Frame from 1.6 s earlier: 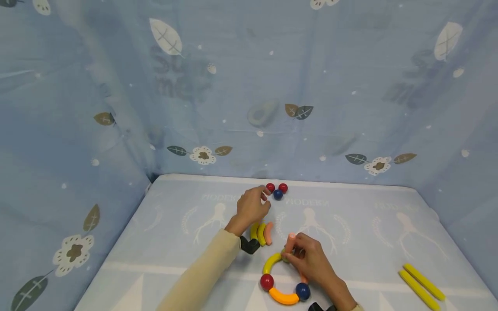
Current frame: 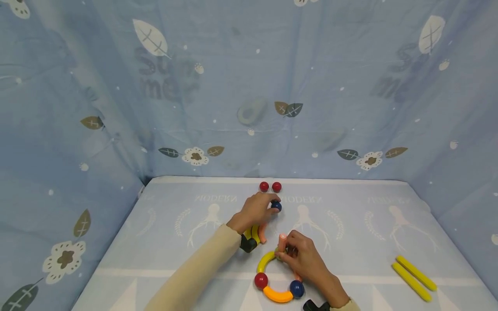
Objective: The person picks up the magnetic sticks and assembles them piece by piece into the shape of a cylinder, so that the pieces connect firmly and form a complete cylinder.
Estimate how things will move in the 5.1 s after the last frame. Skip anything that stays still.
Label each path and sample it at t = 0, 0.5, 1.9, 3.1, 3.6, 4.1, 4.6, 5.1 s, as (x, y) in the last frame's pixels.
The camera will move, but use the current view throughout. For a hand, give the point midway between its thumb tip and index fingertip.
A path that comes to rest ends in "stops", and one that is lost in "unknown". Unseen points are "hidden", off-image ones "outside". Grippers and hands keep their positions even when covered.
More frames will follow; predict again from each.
blue magnetic ball: (276, 206) (280, 211) (283, 232) stops
yellow straight magnetic stick: (412, 282) (412, 282) (412, 282) hidden (409, 281) (376, 275) (340, 270) (301, 280)
left hand: (277, 206) (281, 212) (283, 242) (281, 255) stops
right hand: (278, 255) (277, 254) (277, 253) (380, 258) (400, 280) unknown

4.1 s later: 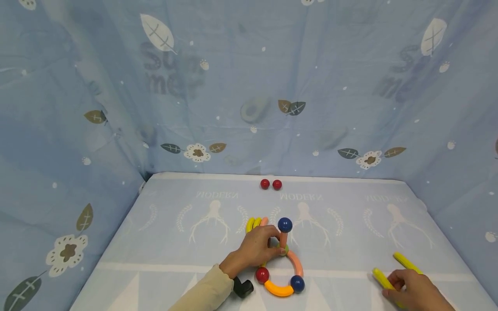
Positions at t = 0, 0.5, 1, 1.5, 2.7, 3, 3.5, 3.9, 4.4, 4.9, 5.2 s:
yellow straight magnetic stick: (375, 270) (341, 265) (303, 275) (301, 278) stops
red magnetic ball: (277, 185) (277, 185) (277, 185) (277, 185) (277, 185) (277, 185) (278, 188) (289, 208) (311, 236) (308, 267) (306, 268)

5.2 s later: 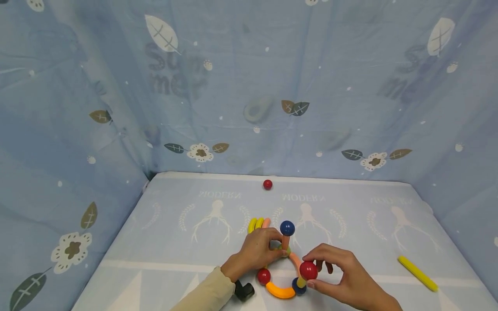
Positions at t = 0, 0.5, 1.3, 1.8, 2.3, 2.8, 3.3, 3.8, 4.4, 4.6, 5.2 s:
pink curved magnetic stick: (266, 223) (266, 223) (266, 225) (280, 224) (309, 221) (314, 233) (310, 239) (306, 243) (293, 244) (292, 244) (303, 240)
right hand: (304, 271) (306, 236) (264, 228) (284, 225) (303, 226) (307, 235) (302, 242) (303, 246) (298, 253) (291, 253) (298, 244)

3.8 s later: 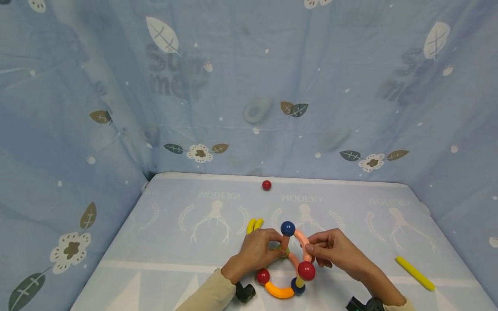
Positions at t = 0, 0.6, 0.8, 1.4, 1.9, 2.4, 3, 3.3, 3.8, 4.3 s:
pink curved magnetic stick: (305, 243) (291, 244) (291, 244) (302, 240) (304, 241) (306, 245) (298, 250) (287, 246) (287, 241) (294, 241)
right hand: (302, 246) (296, 252) (290, 253) (296, 244) (299, 239) (301, 244) (302, 252) (292, 253) (282, 252) (289, 246)

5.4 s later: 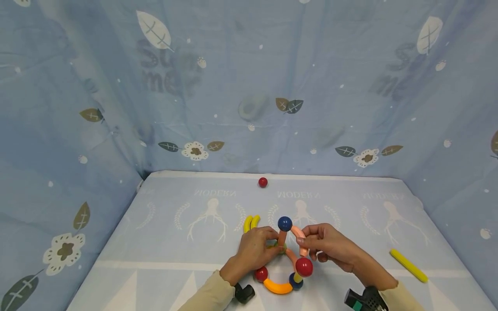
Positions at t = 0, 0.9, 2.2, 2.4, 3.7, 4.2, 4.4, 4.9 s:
red magnetic ball: (304, 267) (304, 267) (304, 267) (304, 267) (304, 267) (304, 267) (307, 259) (306, 256)
yellow straight magnetic stick: (409, 265) (409, 265) (383, 265) (362, 264) (259, 267) stops
right hand: (295, 241) (306, 249) (381, 269) (358, 270) (255, 271) (264, 281) (286, 292) (289, 274)

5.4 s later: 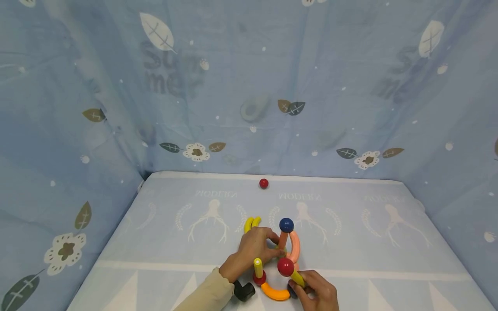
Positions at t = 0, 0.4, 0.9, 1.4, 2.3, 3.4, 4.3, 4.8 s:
red magnetic ball: (286, 267) (271, 258) (298, 260) (299, 265) (300, 262) stops
red magnetic ball: (264, 183) (264, 183) (264, 183) (264, 183) (264, 183) (266, 185) (257, 225) (257, 254)
left hand: (282, 249) (279, 247) (282, 248) (282, 249) (282, 248) (267, 189) (262, 227) (264, 259)

